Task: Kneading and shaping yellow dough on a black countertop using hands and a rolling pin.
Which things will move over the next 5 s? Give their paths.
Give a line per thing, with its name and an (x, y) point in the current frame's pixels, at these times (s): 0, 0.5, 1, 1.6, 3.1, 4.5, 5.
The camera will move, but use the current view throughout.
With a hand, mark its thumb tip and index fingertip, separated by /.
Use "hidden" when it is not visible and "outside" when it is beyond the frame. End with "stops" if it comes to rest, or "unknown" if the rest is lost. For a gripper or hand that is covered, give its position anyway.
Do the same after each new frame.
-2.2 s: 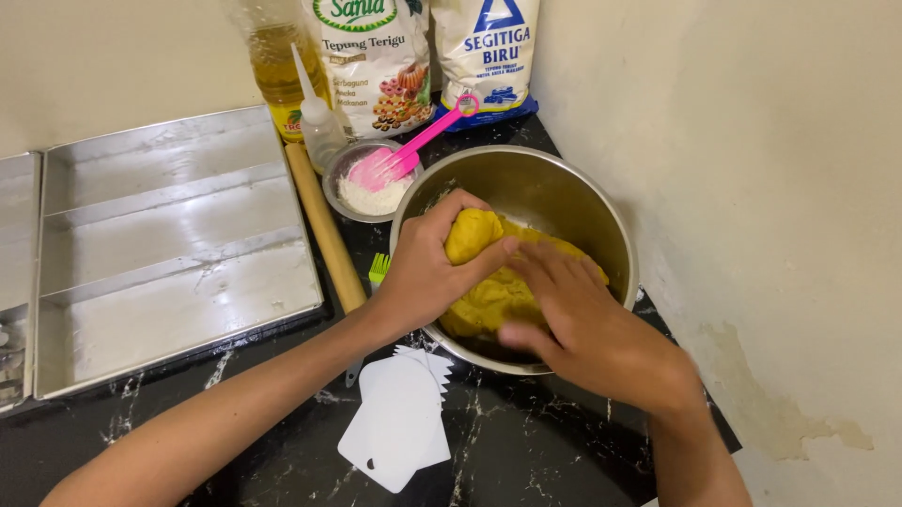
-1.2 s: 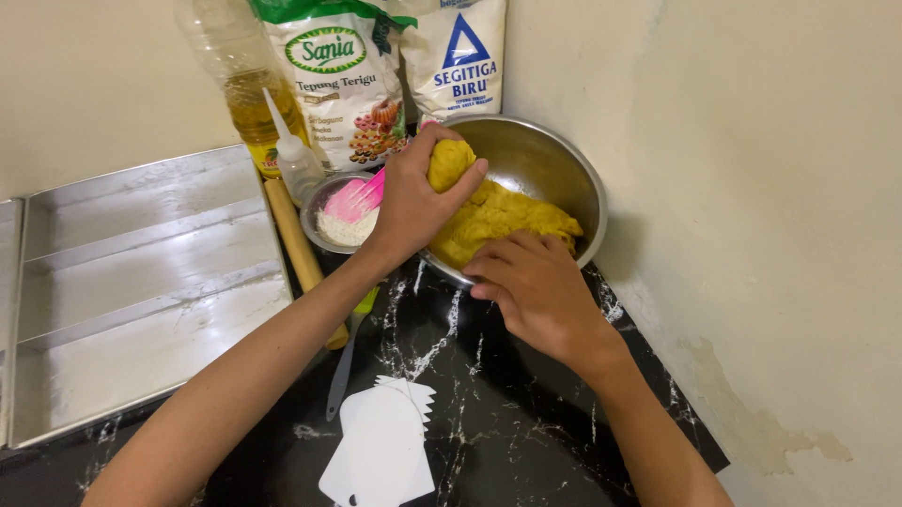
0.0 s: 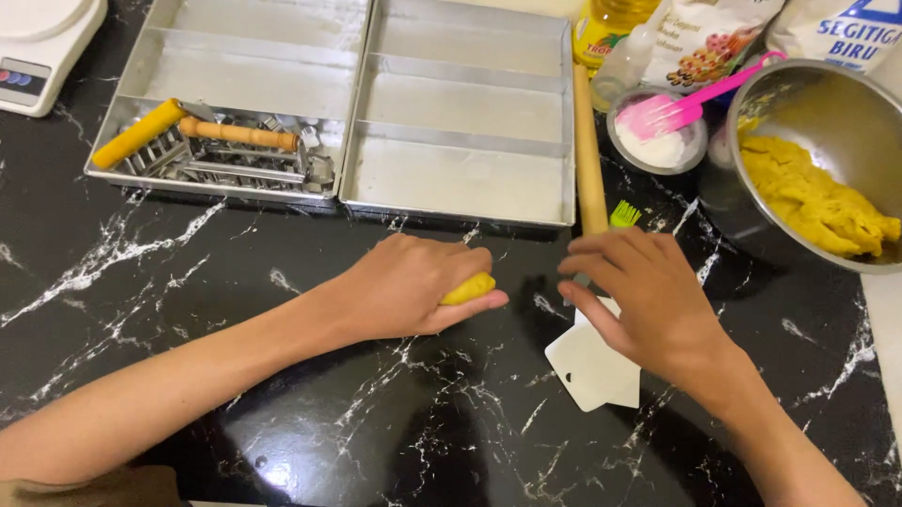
small piece of yellow dough: (465, 289) (465, 315) (483, 316) (470, 326) (440, 279) (364, 243) (362, 248)
stack of white plastic dough scrapers: (596, 359) (551, 342) (570, 299) (588, 287) stops
left hand: (499, 303)/(468, 281) (484, 334)/(463, 303) (502, 333)/(481, 304) (452, 333)/(451, 297) (418, 308)/(426, 267) (326, 270)/(347, 227) (326, 275)/(346, 237)
right hand: (566, 295)/(568, 267) (538, 415)/(537, 326) (563, 357)/(543, 296) (535, 364)/(527, 311) (464, 305)/(464, 271) (403, 264)/(370, 220) (404, 261)/(365, 225)

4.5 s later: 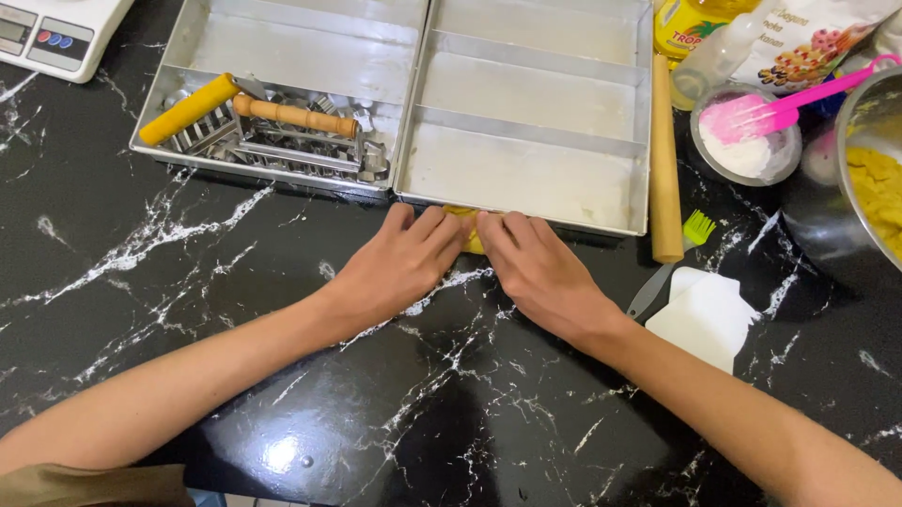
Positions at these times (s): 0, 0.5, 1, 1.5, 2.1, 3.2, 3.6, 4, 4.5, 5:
small piece of yellow dough: (472, 234) (469, 238) (474, 271) (469, 303) (469, 284) (502, 295) (546, 282) (543, 284) (422, 255) (305, 206)
left hand: (428, 254)/(459, 213) (427, 259)/(456, 224) (417, 305)/(451, 262) (449, 325)/(458, 279) (444, 306)/(455, 263) (488, 326)/(486, 265) (511, 287)/(517, 256) (504, 287)/(510, 270) (388, 260)/(393, 247) (263, 211)/(268, 202)
right hand: (507, 262)/(486, 211) (510, 260)/(479, 215) (510, 307)/(478, 264) (493, 300)/(481, 283) (485, 315)/(487, 268) (528, 318)/(517, 281) (535, 324)/(547, 250) (533, 315)/(539, 255) (443, 283)/(431, 246) (337, 228)/(323, 215)

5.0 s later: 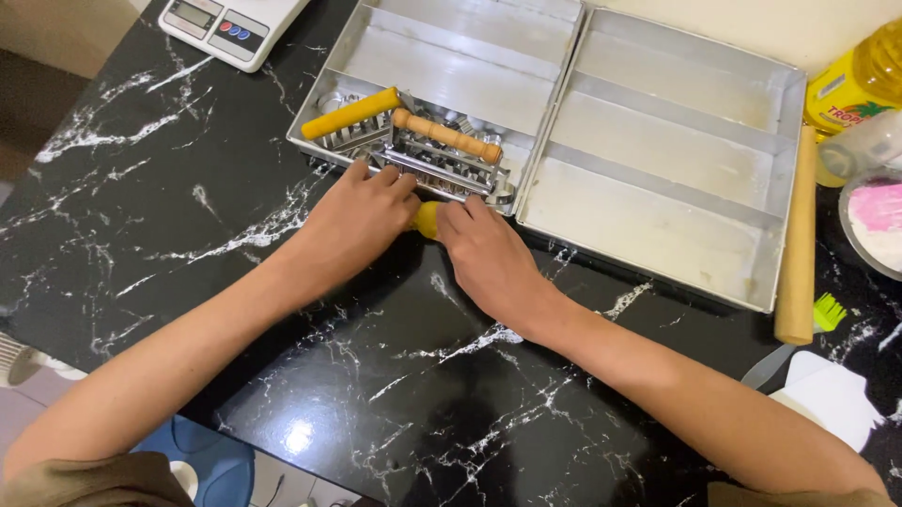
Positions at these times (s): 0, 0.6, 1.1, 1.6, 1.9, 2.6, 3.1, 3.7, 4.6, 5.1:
small piece of yellow dough: (428, 220) (595, 314) (662, 339) (670, 326) (672, 339) (666, 340) (659, 345) (662, 347) (673, 339) (666, 370)
left hand: (390, 218)/(394, 209) (550, 327)/(552, 311) (628, 347)/(627, 318) (663, 366)/(677, 288) (656, 354)/(656, 311) (661, 346)/(628, 334) (661, 325)/(630, 325) (636, 316)/(646, 320) (654, 340)/(660, 300) (643, 336)/(648, 332)
right hand: (455, 245)/(445, 232) (613, 341)/(597, 304) (658, 368)/(674, 331) (712, 330)/(677, 310) (710, 323)/(672, 317) (672, 340)/(665, 321) (669, 340)/(665, 328) (668, 343)/(661, 319) (682, 337)/(690, 333) (674, 348)/(645, 329)

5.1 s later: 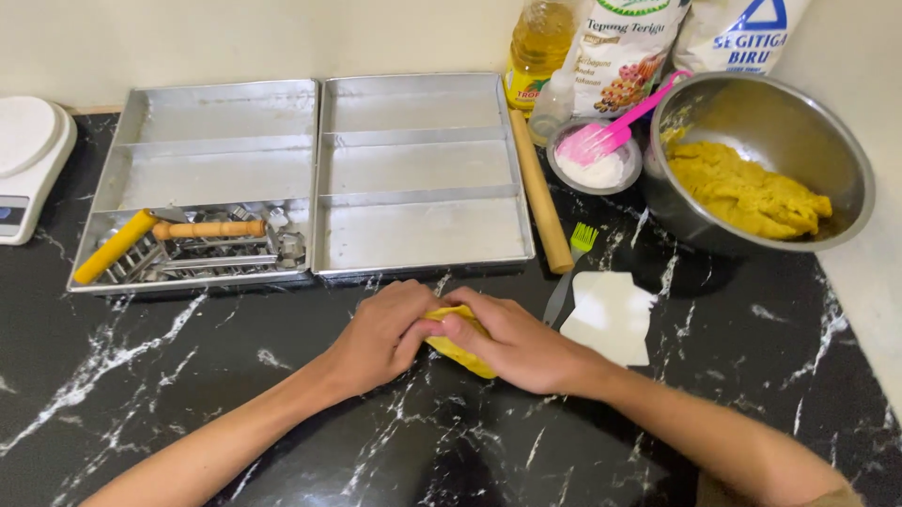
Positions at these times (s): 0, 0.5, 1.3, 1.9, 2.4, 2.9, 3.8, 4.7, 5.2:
small piece of yellow dough: (459, 339) (475, 330) (509, 297) (510, 318) (511, 324) (437, 302) (392, 298) (375, 308) (422, 284)
left hand: (433, 321)/(435, 317) (448, 330)/(442, 298) (450, 342)/(458, 292) (428, 302)/(429, 263) (438, 310)/(441, 280) (455, 327)/(421, 257) (409, 268)/(412, 262) (402, 264)/(394, 310) (360, 256)/(419, 243)
right hand: (445, 320)/(441, 315) (470, 293)/(439, 322) (487, 272)/(479, 277) (481, 261)/(491, 305) (495, 261)/(502, 319) (521, 253)/(455, 274) (508, 242)/(483, 258) (481, 270)/(462, 286) (435, 343)/(446, 251)

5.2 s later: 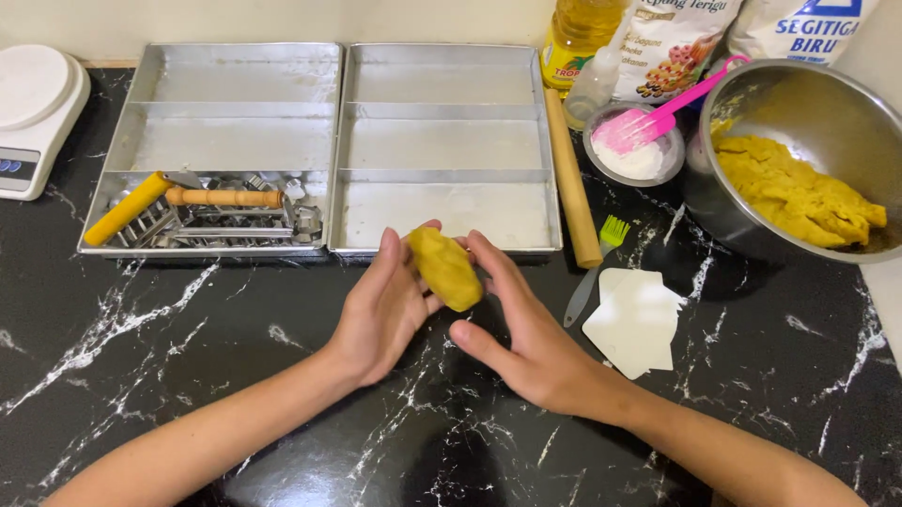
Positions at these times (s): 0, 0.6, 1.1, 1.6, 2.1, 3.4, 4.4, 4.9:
small piece of yellow dough: (445, 268) (508, 277) (521, 311) (502, 293) (431, 302) (500, 281) (530, 289) (429, 277)
left hand: (382, 233)/(443, 224) (435, 268)/(440, 235) (442, 274)/(462, 271) (471, 307)/(467, 249) (393, 246)/(446, 265) (418, 280)/(460, 228) (442, 274)/(467, 265) (443, 276)/(445, 249)
right hand: (457, 331)/(474, 234) (505, 265)/(490, 255) (492, 284)/(504, 326) (538, 237)/(476, 256) (514, 268)/(480, 272) (519, 255)/(492, 240) (559, 217)/(504, 239) (564, 257)/(487, 242)

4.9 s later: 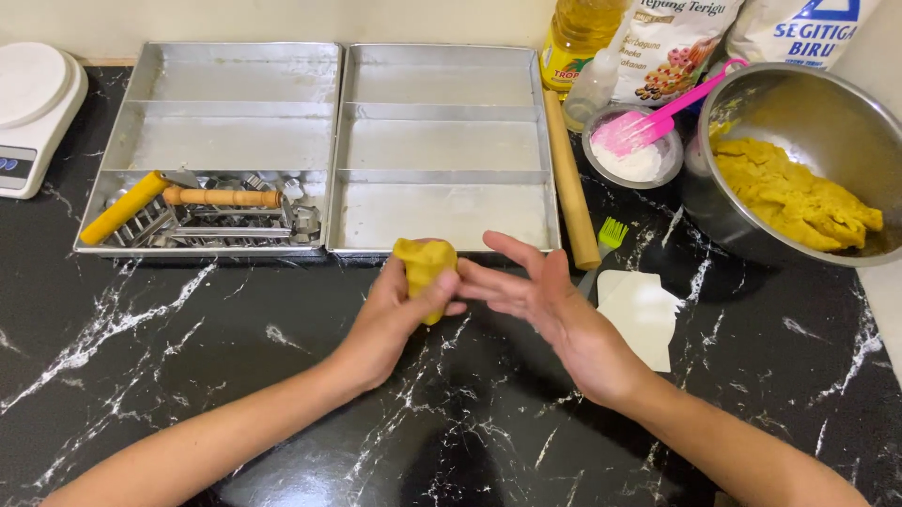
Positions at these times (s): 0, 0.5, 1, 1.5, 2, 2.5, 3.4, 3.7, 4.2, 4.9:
small piece of yellow dough: (427, 276) (411, 289) (406, 285) (505, 257) (517, 283) (539, 291) (430, 284) (402, 268) (404, 271) (418, 266)
left hand: (441, 275)/(444, 248) (453, 286)/(433, 310) (432, 264)/(430, 303) (482, 338)/(465, 234) (441, 270)/(441, 236) (440, 264)/(448, 254) (404, 238)/(451, 259) (435, 252)/(436, 272) (424, 256)/(431, 285) (406, 233)/(449, 255)
right hand: (562, 257)/(486, 241) (545, 239)/(495, 241) (495, 284)/(470, 258) (501, 262)/(472, 245) (488, 299)/(479, 272) (515, 251)/(514, 304) (518, 282)/(467, 271) (520, 254)/(477, 263) (520, 248)/(481, 259) (482, 300)/(469, 258)

